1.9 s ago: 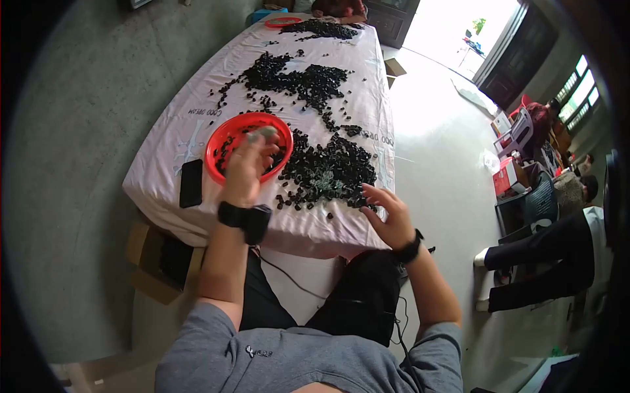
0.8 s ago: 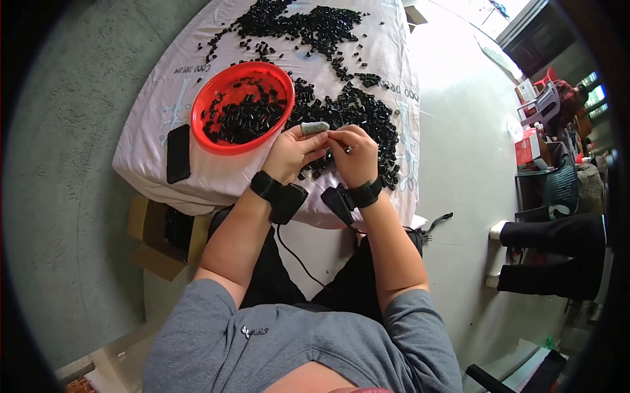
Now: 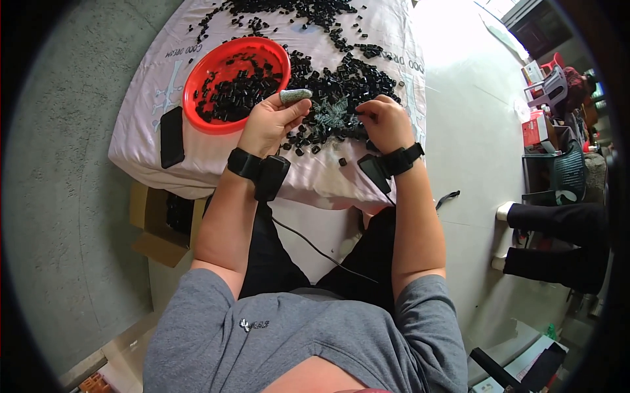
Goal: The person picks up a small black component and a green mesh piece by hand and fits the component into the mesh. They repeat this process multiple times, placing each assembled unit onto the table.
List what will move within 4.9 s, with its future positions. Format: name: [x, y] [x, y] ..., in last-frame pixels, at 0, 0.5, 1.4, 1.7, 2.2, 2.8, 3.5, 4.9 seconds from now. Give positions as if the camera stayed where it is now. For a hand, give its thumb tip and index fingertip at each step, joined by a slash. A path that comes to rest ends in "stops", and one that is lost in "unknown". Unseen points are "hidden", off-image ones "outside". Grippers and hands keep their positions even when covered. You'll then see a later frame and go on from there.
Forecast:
small black component: [310, 99] [301, 101] [316, 110] [314, 107] [316, 107] [319, 109] [311, 101] [324, 113]
small green mesh piece: hidden hidden [323, 112] [345, 105] [349, 105] [334, 109] hidden [326, 111]
left hand: [304, 101]/[306, 95] [290, 98]/[297, 97] [304, 104]/[311, 104] [304, 103]/[308, 103] [304, 102]/[310, 103] [309, 104]/[313, 102] [301, 98]/[305, 97] [311, 107]/[317, 110]
right hand: [363, 117]/[360, 110] [349, 113]/[346, 110] [333, 116]/[331, 111] [354, 109]/[352, 103] [354, 106]/[351, 102] [344, 113]/[342, 105] [334, 146]/[332, 144] [332, 116]/[332, 110]

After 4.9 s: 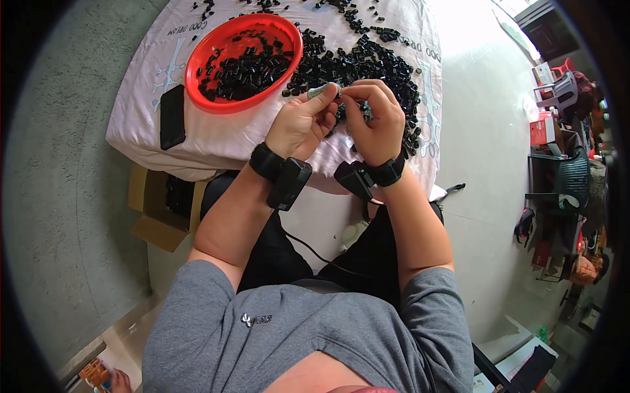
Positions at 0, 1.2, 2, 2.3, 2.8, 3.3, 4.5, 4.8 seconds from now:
small black component: hidden [364, 97] [355, 97] [351, 95] hidden hidden hidden hidden
left hand: [325, 88]/[331, 92] [323, 87]/[325, 82] [337, 95]/[338, 90] [333, 93]/[340, 92] [345, 100]/[355, 103] [344, 106]/[350, 106] [311, 90]/[312, 88] [310, 105]/[309, 101]
right hand: [348, 98]/[349, 92] [370, 105]/[371, 98] [362, 103]/[360, 92] [355, 102]/[354, 92] [357, 105]/[353, 94] [340, 110]/[337, 87] [376, 110]/[373, 101] [377, 111]/[372, 102]

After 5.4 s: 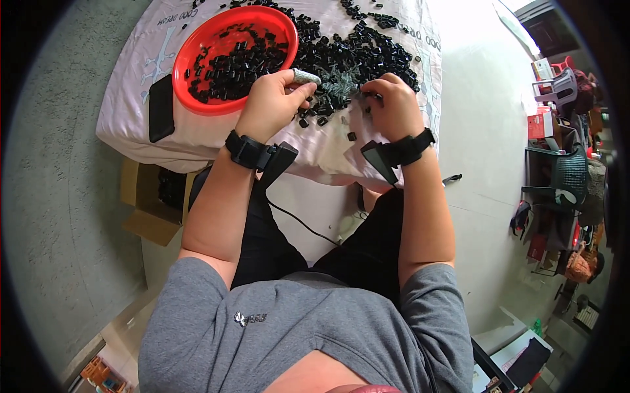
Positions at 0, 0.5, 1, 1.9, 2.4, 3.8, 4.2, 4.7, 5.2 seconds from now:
small black component: hidden hidden [337, 83] [328, 66] [315, 58] [336, 76] [337, 81] [329, 68] [336, 74]
left hand: [313, 89]/[314, 84] [337, 96]/[338, 85] [332, 88]/[330, 87] [320, 66]/[324, 66] [305, 58]/[313, 60] [327, 76]/[331, 73] [331, 81]/[334, 75] [324, 72]/[326, 66] [330, 76]/[332, 69]
right hand: [372, 99]/[365, 90] [379, 88]/[369, 83] [371, 80]/[370, 72] [365, 85]/[362, 76] [367, 87]/[366, 83] [352, 84]/[348, 76] [351, 85]/[348, 79] [380, 87]/[377, 77] [372, 92]/[370, 82]

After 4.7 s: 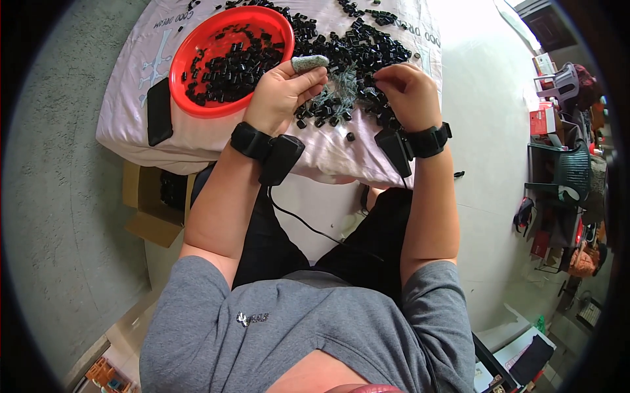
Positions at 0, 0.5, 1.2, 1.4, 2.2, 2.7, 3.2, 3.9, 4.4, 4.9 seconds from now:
small black component: [326, 68] [334, 73] [338, 75] [336, 74] [341, 80] [339, 83] [334, 83] [328, 76] hidden hidden
small black component: [367, 88] [365, 83] [353, 73] [350, 74] [345, 79] hidden hidden hidden hidden hidden
left hand: [321, 72]/[323, 66] [327, 76]/[329, 69] [330, 79]/[331, 70] [329, 79]/[330, 70] [332, 85]/[334, 76] [332, 88]/[339, 90] [333, 88]/[332, 95] [334, 84]/[330, 96] [298, 59]/[301, 69] [270, 64]/[265, 54]
right hand: [379, 86]/[376, 76] [371, 91]/[368, 80] [361, 77]/[358, 68] [358, 79]/[354, 71] [352, 83]/[347, 76] [347, 85]/[340, 76] [328, 92]/[323, 73] [328, 85]/[322, 71] [350, 78]/[344, 68] [362, 112]/[357, 108]

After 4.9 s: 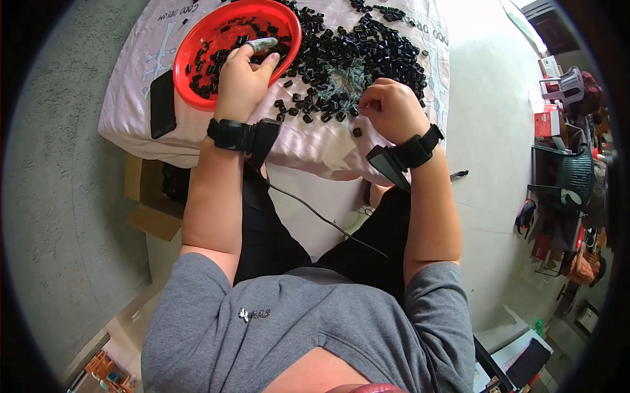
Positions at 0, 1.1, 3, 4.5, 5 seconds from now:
left hand: [275, 57]/[270, 47] [333, 85]/[335, 87] unknown
right hand: [368, 108]/[363, 104] [392, 70]/[383, 63] [389, 80]/[385, 73] [377, 111]/[377, 106] [375, 91]/[377, 85]

